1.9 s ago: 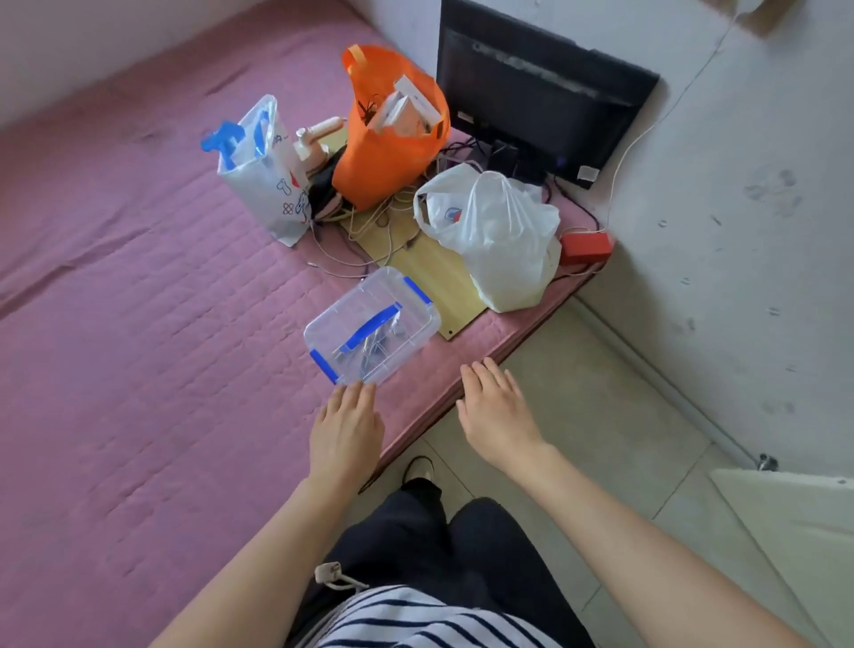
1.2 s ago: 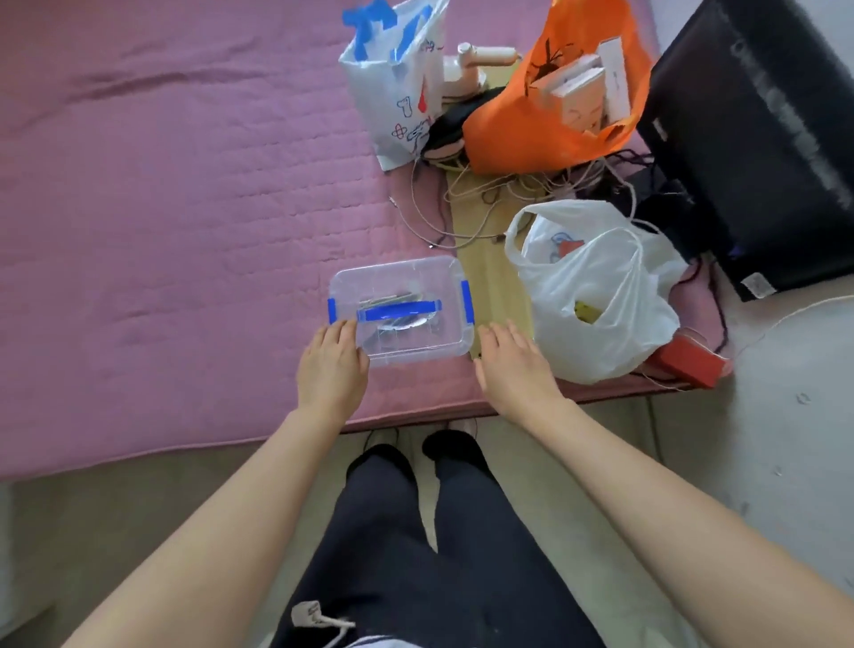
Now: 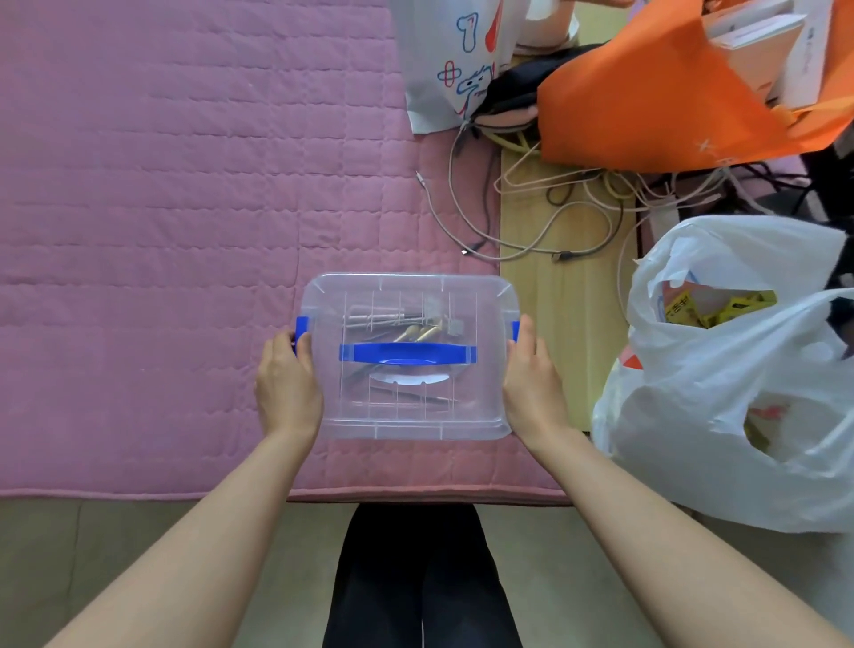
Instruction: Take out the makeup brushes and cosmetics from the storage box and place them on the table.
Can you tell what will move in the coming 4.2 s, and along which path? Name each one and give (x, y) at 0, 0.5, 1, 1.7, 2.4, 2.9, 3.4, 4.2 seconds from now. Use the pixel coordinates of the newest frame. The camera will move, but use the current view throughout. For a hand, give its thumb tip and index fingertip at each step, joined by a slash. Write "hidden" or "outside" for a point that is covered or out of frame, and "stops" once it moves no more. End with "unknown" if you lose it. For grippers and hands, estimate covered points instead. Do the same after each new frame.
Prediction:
clear lid with blue handle: (407, 354) (407, 354) (407, 354) (417, 313) (414, 183) (415, 217) stops
left hand: (300, 335)/(297, 343) (286, 341)/(304, 359) (345, 332)/(346, 300) (399, 322)/(398, 299) (398, 195)/(397, 182) (381, 231)/(394, 216) (391, 209)/(397, 186) (385, 348)/(388, 348)
right hand: (511, 342)/(524, 313) (535, 349)/(536, 317) (489, 347)/(478, 311) (443, 330)/(447, 305) (436, 197)/(440, 181) (437, 233)/(436, 215) (436, 214)/(440, 181) (443, 370)/(446, 349)

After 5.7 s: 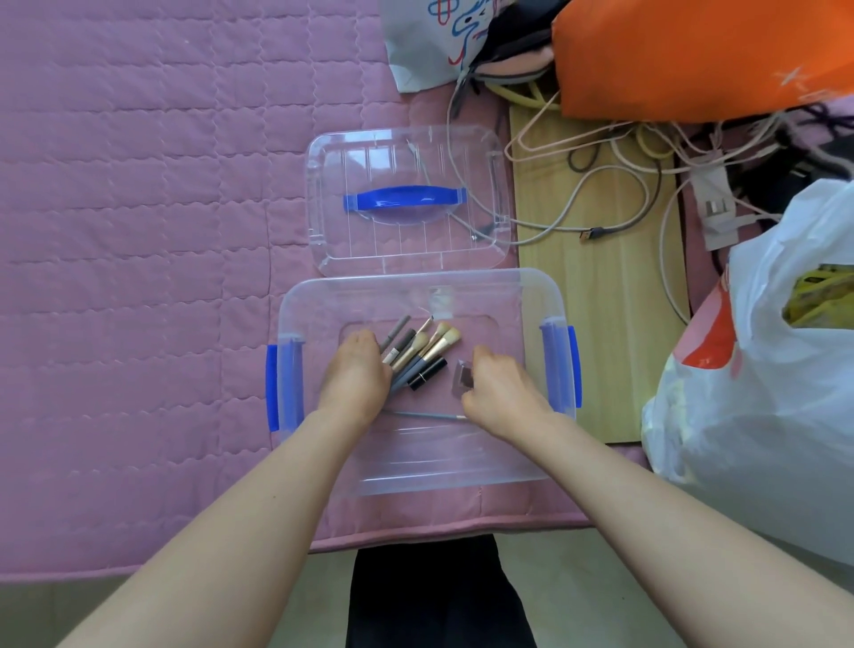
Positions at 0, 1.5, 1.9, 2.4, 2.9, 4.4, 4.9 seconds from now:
pair of makeup pencils: (391, 342) (389, 340) (397, 349) (396, 357) (341, 527) hidden hidden
black lipstick tube: (427, 374) (427, 374) (425, 377) (446, 370) (504, 452) hidden hidden
clear square case of mauve eyeshadow: (463, 378) hidden hidden hidden (557, 468) hidden hidden
left hand: (371, 360)/(372, 358) (377, 357)/(368, 356) (395, 358)/(376, 366) (400, 367)/(386, 383) (360, 490)/(379, 526) unknown
right hand: (478, 382)/(480, 368) (473, 375)/(437, 342) (461, 383)/(433, 355) (472, 374)/(460, 352) (527, 502)/(512, 480) unknown

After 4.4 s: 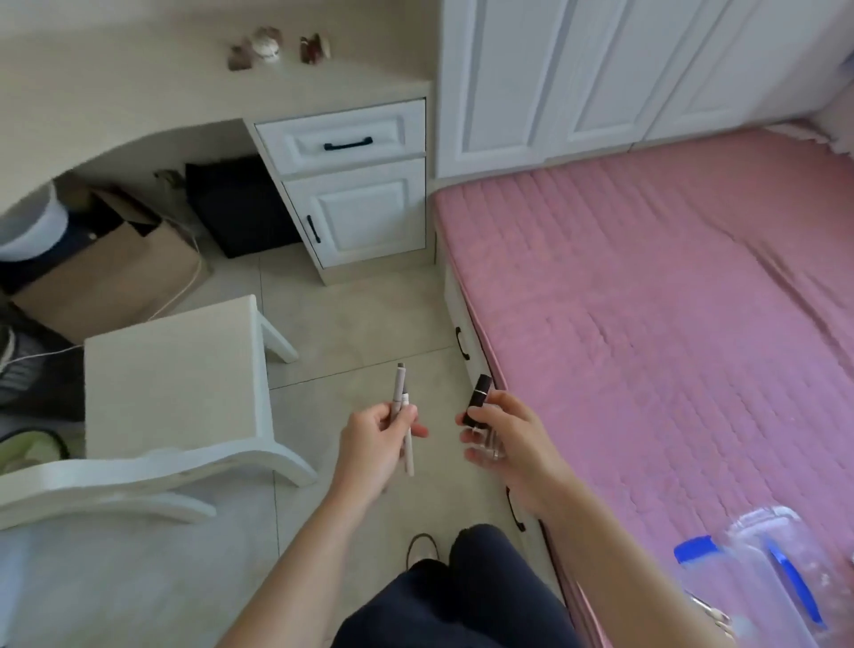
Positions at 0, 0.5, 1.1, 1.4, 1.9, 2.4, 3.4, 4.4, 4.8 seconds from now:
pair of makeup pencils: (402, 417) (392, 220) (347, 90) (311, 46) (322, 10) (339, 9) (338, 28) (334, 13) (334, 13)
black lipstick tube: (478, 399) (442, 212) (389, 93) (359, 58) (354, 27) (366, 30) (350, 37) hidden hidden
clear square case of mauve eyeshadow: (488, 442) (453, 252) (403, 130) (372, 93) (365, 60) hidden hidden (376, 41) (382, 58)
left hand: (412, 403)/(420, 417) (396, 224)/(408, 239) (354, 104)/(363, 113) (322, 62)/(328, 72) (330, 28)/(333, 33) (346, 30)/(344, 32) (332, 42)/(332, 43) (363, 29)/(361, 24) (362, 27)/(362, 21)
right hand: (467, 413)/(469, 404) (435, 215)/(438, 219) (385, 98)/(383, 99) (354, 58)/(353, 64) (351, 27)/(351, 33) (363, 31)/(367, 35) (347, 37)/(356, 42) (366, 17)/(363, 28) (375, 44)/(380, 46)

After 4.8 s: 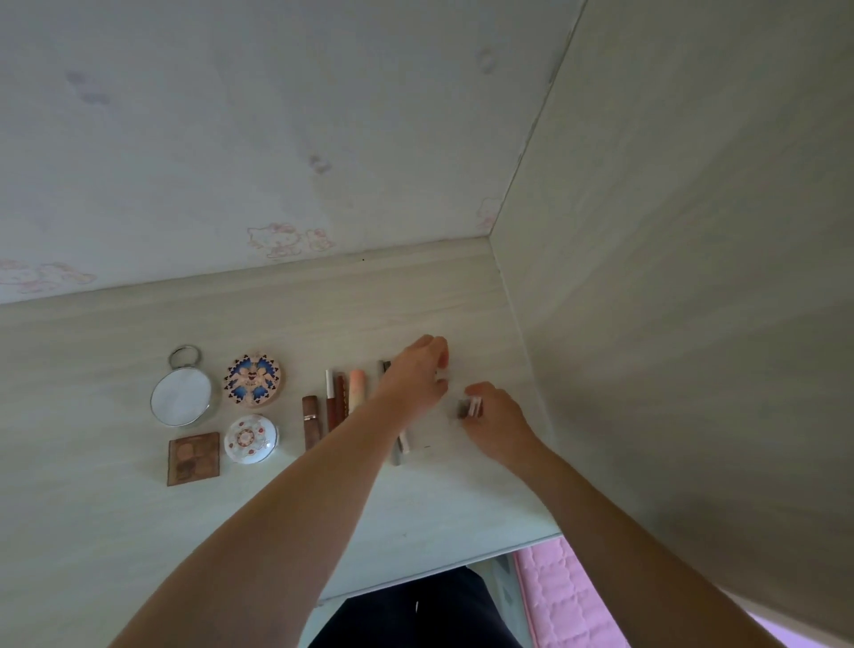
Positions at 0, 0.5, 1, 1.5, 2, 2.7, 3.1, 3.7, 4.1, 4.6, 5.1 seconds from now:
clear square case of mauve eyeshadow: (468, 408) (461, 410) (448, 429) (437, 406) (437, 406) (437, 406) hidden hidden hidden hidden hidden
clear square case of orange eyeshadow: (442, 363) (441, 369) (437, 365) (424, 357) (424, 358) (424, 358) hidden hidden hidden hidden hidden
left hand: (441, 379)/(441, 366) (431, 382)/(437, 367) (422, 408)/(430, 366) (398, 384)/(425, 351) (416, 453)/(441, 416) outside outside outside outside outside unknown
right hand: (464, 412)/(467, 390) (460, 407)/(468, 394) (459, 473)/(443, 429) (462, 438)/(459, 391) (474, 498)/(491, 450) outside outside outside unknown

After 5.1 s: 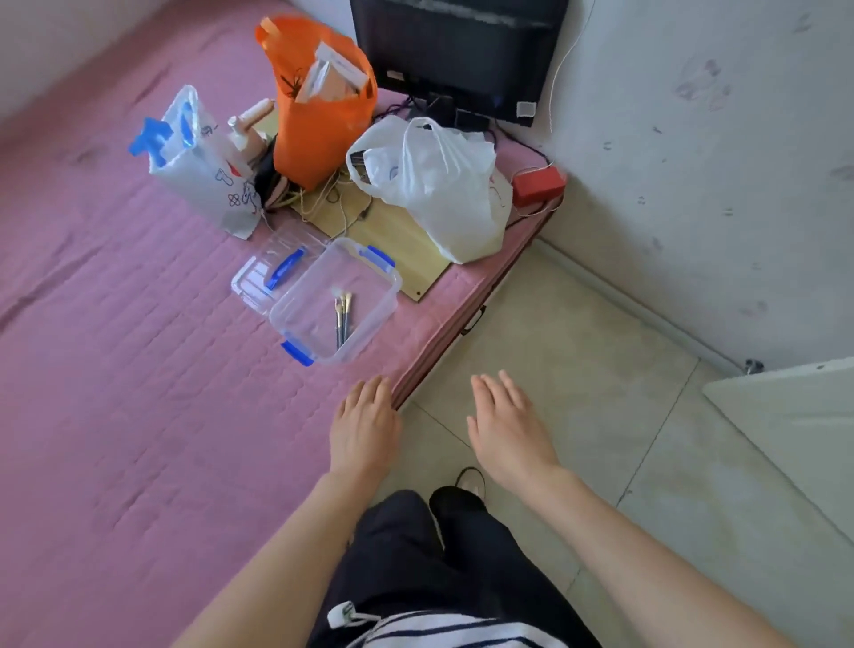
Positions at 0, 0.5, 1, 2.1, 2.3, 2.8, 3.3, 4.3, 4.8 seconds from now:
pair of grey makeup brushes: (339, 321) (339, 321) (339, 321) (339, 320) (339, 319) (332, 319) (330, 318) (313, 296) (250, 284)
bunch of grey makeup brushes: (346, 321) (346, 321) (346, 321) (346, 321) (346, 321) (344, 308) (351, 307) (346, 297) (310, 241)
left hand: (383, 412)/(385, 383) (338, 348)/(334, 331) (323, 318)/(325, 317) (327, 326)/(329, 327) (328, 327)/(329, 329) (337, 324)/(333, 329) (333, 328)/(326, 327) (318, 298)/(320, 305) (255, 284)/(265, 277)
right hand: (469, 410)/(479, 369) (409, 312)/(406, 285) (358, 286)/(357, 276) (367, 315)/(360, 320) (364, 316)/(359, 321) (351, 305)/(357, 311) (355, 309)/(358, 315) (349, 295)/(353, 295) (309, 247)/(296, 250)

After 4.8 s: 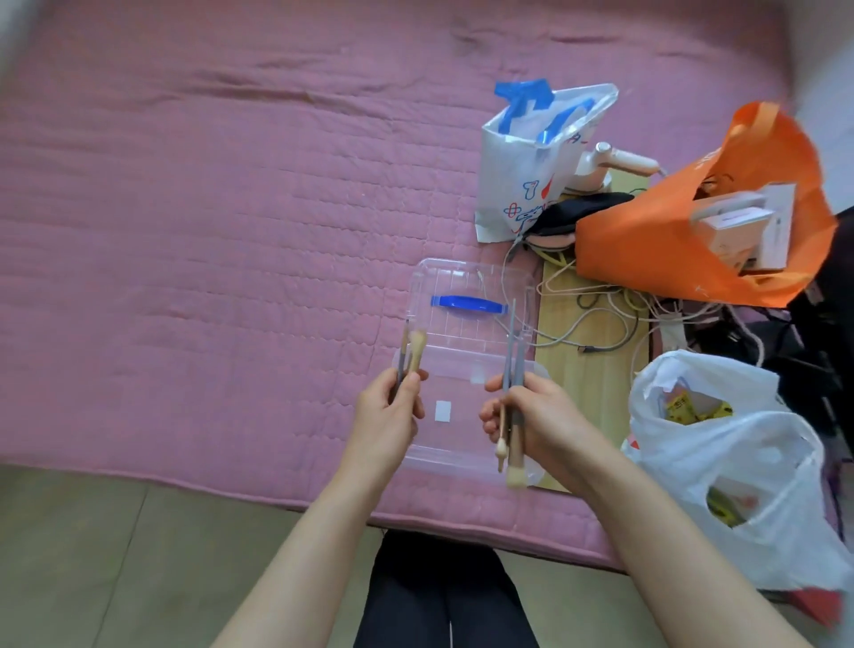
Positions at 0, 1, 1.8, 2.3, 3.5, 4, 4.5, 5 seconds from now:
pair of grey makeup brushes: (407, 367) outside outside outside outside outside outside outside
bunch of grey makeup brushes: (512, 401) outside outside outside outside outside outside outside
left hand: (410, 374)/(428, 377) outside outside outside outside outside outside outside
right hand: (503, 402)/(487, 392) outside outside outside outside outside outside outside

